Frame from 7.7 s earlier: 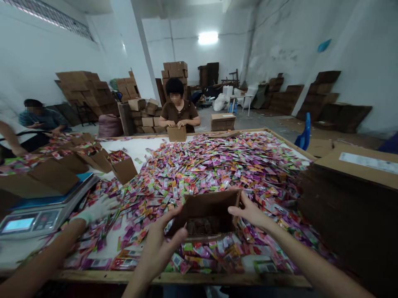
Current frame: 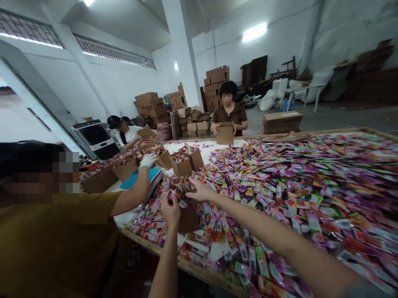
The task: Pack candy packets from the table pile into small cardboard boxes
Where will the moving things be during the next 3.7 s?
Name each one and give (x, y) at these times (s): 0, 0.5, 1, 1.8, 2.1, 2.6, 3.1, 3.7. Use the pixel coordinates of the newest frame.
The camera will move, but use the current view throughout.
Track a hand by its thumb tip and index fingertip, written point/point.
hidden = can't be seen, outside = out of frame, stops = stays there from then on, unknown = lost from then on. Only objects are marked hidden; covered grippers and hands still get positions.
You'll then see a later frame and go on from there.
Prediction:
small brown cardboard box: hidden hidden hidden (358, 281) (345, 275) (343, 258) (329, 247) (335, 262)
left hand: (174, 195)/(172, 192) (267, 246)/(259, 232) (389, 293)/(380, 279) (273, 250)/(252, 228) (272, 245)/(262, 259) (284, 236)/(266, 214) (298, 233)/(291, 232) (339, 219)/(317, 223)
right hand: (185, 199)/(186, 182) (362, 272)/(344, 261) outside outside/(391, 222) (368, 241)/(368, 234) (376, 267)/(336, 227) (364, 272)/(353, 245) (301, 275)/(302, 261)

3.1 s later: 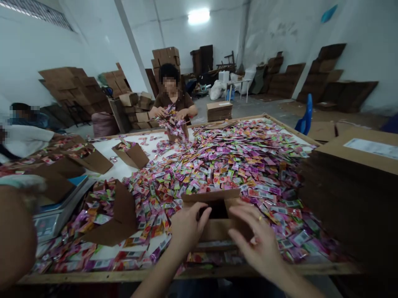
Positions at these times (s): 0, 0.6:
small brown cardboard box: (211, 219) (218, 226)
left hand: (206, 209)/(205, 208) (230, 190)/(222, 196)
right hand: (232, 226)/(228, 209) (205, 242)/(208, 230)

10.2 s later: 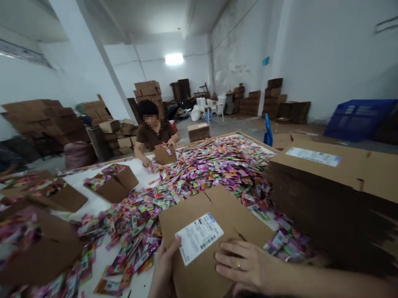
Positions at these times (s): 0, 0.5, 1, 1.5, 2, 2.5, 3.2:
small brown cardboard box: (211, 238) (191, 256) (186, 253) (197, 237) (193, 227) (203, 228) (202, 228)
right hand: (235, 283)/(215, 265) (222, 217)/(222, 211) (219, 237)/(212, 209) (209, 225)/(209, 196) (208, 225)/(202, 219) (217, 218)/(217, 213) (194, 242)/(195, 224)

